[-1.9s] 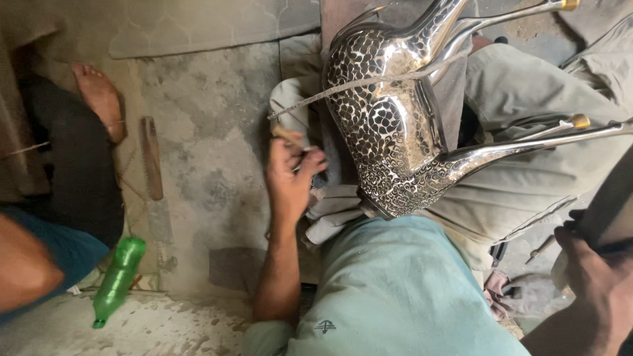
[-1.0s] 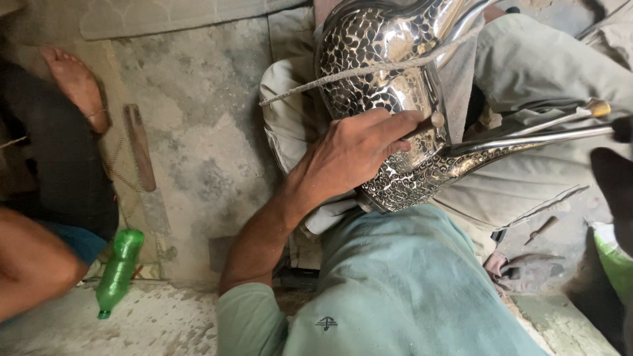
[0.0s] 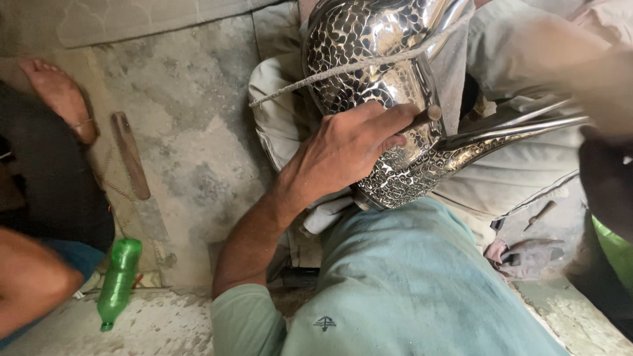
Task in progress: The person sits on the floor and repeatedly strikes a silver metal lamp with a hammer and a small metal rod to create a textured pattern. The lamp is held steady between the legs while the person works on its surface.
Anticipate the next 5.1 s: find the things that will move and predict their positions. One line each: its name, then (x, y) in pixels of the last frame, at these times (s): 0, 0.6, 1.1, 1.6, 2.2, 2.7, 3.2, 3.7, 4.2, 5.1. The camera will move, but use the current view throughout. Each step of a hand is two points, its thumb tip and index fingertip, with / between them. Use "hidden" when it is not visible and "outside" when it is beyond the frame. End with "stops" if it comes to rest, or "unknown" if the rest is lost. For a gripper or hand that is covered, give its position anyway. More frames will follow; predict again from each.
small metal punch rod: (421, 119) (425, 121) (417, 125) (401, 124) (393, 121) (426, 115) (432, 118) (434, 118) (435, 119) (426, 115)
flat wooden mallet: (589, 84) (607, 110) (522, 120) (549, 120) (541, 86) (584, 134) (529, 140) (545, 132) (585, 145) (575, 145)
left hand: (404, 141)/(419, 110) (403, 142)/(422, 111) (398, 145)/(418, 114) (396, 144)/(408, 112) (393, 141)/(394, 114) (408, 135)/(423, 104) (405, 134)/(423, 109) (405, 136)/(423, 111) (404, 135)/(427, 108) (400, 135)/(422, 105)
right hand: (585, 129)/(583, 115) (582, 142)/(587, 107) (587, 153)/(594, 96) (582, 158)/(582, 103) (577, 134)/(571, 89) (551, 198)/(578, 162) (557, 186)/(583, 156) (566, 179)/(591, 134) (561, 183)/(585, 139) (569, 184)/(578, 150)

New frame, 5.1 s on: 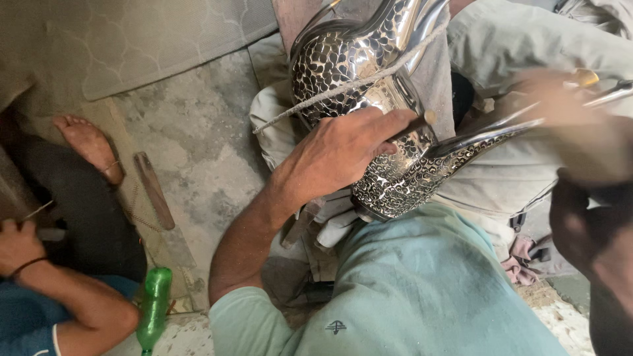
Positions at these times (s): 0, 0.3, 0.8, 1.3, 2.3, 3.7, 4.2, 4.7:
small metal punch rod: (417, 124) (414, 124) (410, 118) (296, 150) (322, 146) (422, 127) stops
flat wooden mallet: (579, 133) (595, 130) (576, 107) (512, 83) (539, 78) hidden (562, 86) (615, 76)
left hand: (395, 145)/(412, 115) (393, 145)/(405, 118) (392, 143)/(398, 114) (318, 158)/(305, 150) (343, 158)/(328, 145) (420, 153)/(420, 123) (424, 155)/(426, 126) (420, 156)/(423, 121)
right hand: (579, 174)/(583, 139) (567, 168)/(572, 128) (557, 154)/(575, 111) (487, 141)/(528, 111) (507, 131)/(516, 109) (617, 81)/(583, 46) (632, 89)/(596, 53) outside/(616, 68)

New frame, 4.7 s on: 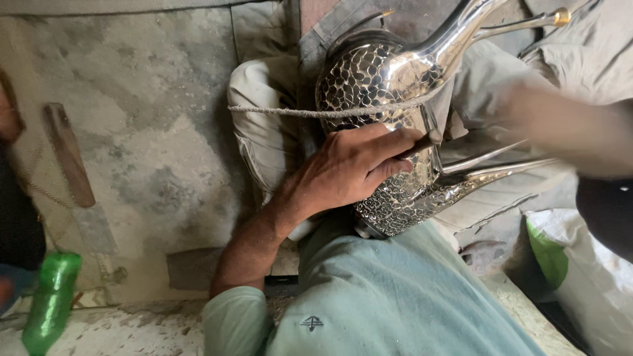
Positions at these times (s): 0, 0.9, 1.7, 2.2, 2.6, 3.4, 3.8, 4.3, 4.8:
small metal punch rod: (422, 144) (417, 145) (393, 138) (395, 136) (396, 140) (391, 144) (384, 145) (365, 133) (370, 146)
flat wooden mallet: (574, 131) (528, 126) (496, 100) (506, 103) (507, 114) (493, 125) (494, 123) (464, 73) (417, 104)
left hand: (413, 170)/(426, 138) (413, 167)/(421, 142) (404, 159)/(396, 132) (400, 158)/(399, 125) (401, 160)/(398, 130) (400, 161)/(393, 139) (398, 163)/(392, 135) (384, 151)/(375, 138) (393, 155)/(383, 135)
right hand: (592, 160)/(577, 124) (602, 160)/(589, 123) (569, 116)/(549, 81) (569, 127)/(548, 92) (574, 139)/(550, 104) (578, 144)/(550, 110) (570, 137)/(530, 111) (523, 113)/(526, 82) (516, 94)/(490, 58)

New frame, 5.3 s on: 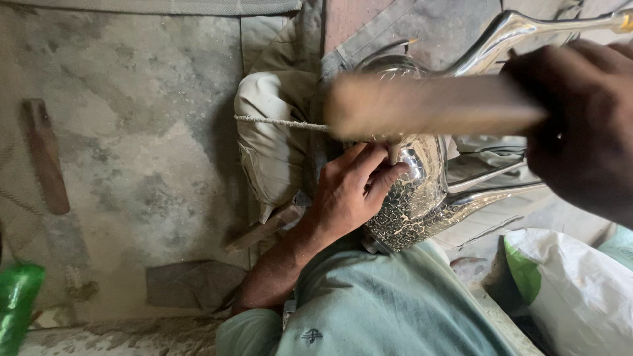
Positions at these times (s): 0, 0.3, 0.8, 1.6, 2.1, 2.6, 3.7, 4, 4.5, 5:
small metal punch rod: (394, 152) (396, 147) (398, 149) (395, 156) (380, 158) (386, 163) (404, 137) (405, 137) (402, 144) (410, 139)
flat wooden mallet: (445, 107) (514, 59) (451, 101) (494, 73) (462, 108) (442, 139) (561, 52) (522, 75) (479, 107) (539, 60)
left hand: (406, 170)/(396, 151) (404, 171)/(396, 148) (406, 169)/(395, 150) (404, 176)/(397, 157) (403, 175)/(388, 167) (397, 178)/(388, 174) (408, 166)/(405, 127) (410, 165)/(407, 126) (411, 165)/(406, 135) (409, 167)/(411, 132)
right hand: (512, 119)/(496, 81) (519, 119)/(509, 81) (504, 125)/(496, 68) (525, 146)/(524, 102) (544, 125)/(525, 90) (545, 167)/(522, 131) (570, 118)/(544, 79) (567, 119)/(540, 82) (567, 123)/(539, 88) (570, 129)/(540, 97)

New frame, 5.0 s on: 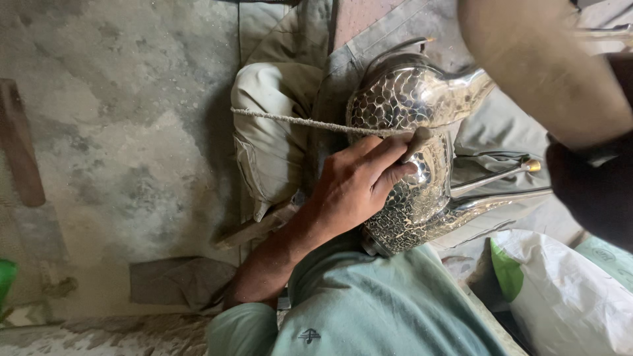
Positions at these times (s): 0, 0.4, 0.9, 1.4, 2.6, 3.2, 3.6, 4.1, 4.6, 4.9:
small metal punch rod: (415, 143) (417, 145) (367, 156) hidden (376, 168) (309, 153) (313, 173) (310, 180) (325, 169) (357, 167)
flat wooden mallet: (549, 69) (501, 115) (461, 108) (405, 145) (436, 135) (537, 100) (539, 126) (530, 137) (528, 148) (558, 130)
left hand: (413, 171)/(417, 136) (412, 174)/(414, 143) (392, 170)/(378, 163) (391, 173)/(380, 158) (391, 176)/(380, 171) (338, 168)/(323, 156) (338, 187)/(324, 176) (337, 192)/(323, 181) (349, 185)/(333, 161) (378, 186)/(367, 176)
right hand: (575, 140)/(547, 107) (583, 137)/(544, 116) (552, 135)/(530, 105) (512, 148)/(468, 103) (523, 147)/(499, 129) (502, 177)/(554, 171) (494, 168)/(509, 160) (483, 175)/(494, 175) (493, 191)/(509, 186) (538, 184)/(584, 160)

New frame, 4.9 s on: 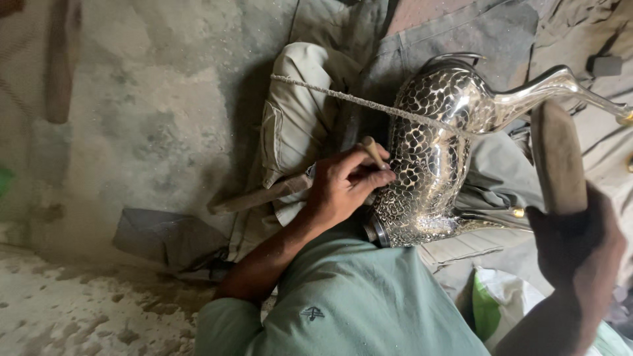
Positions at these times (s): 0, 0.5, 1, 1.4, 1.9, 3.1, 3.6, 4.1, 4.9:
small metal punch rod: (375, 154) (398, 164) (403, 167) (404, 173) (404, 172) (408, 172) (387, 159) (403, 170) (413, 168)
flat wooden mallet: (560, 168) (511, 116) (532, 135) (502, 155) (509, 155) (529, 162) (524, 130) (486, 147) (568, 145)
left hand: (391, 176)/(382, 165) (408, 187)/(403, 171) (408, 190)/(405, 166) (411, 193)/(407, 171) (410, 191)/(408, 170) (410, 193)/(416, 166) (404, 182)/(395, 177) (409, 192)/(405, 175) (412, 191)/(416, 164)
right hand: (533, 215)/(579, 200) (588, 154)/(564, 100) (595, 175)/(583, 136) (595, 186)/(585, 153) (596, 189)/(591, 164) (591, 202)/(586, 174) (593, 149)/(586, 120) (582, 166)/(571, 137) (598, 177)/(588, 146)

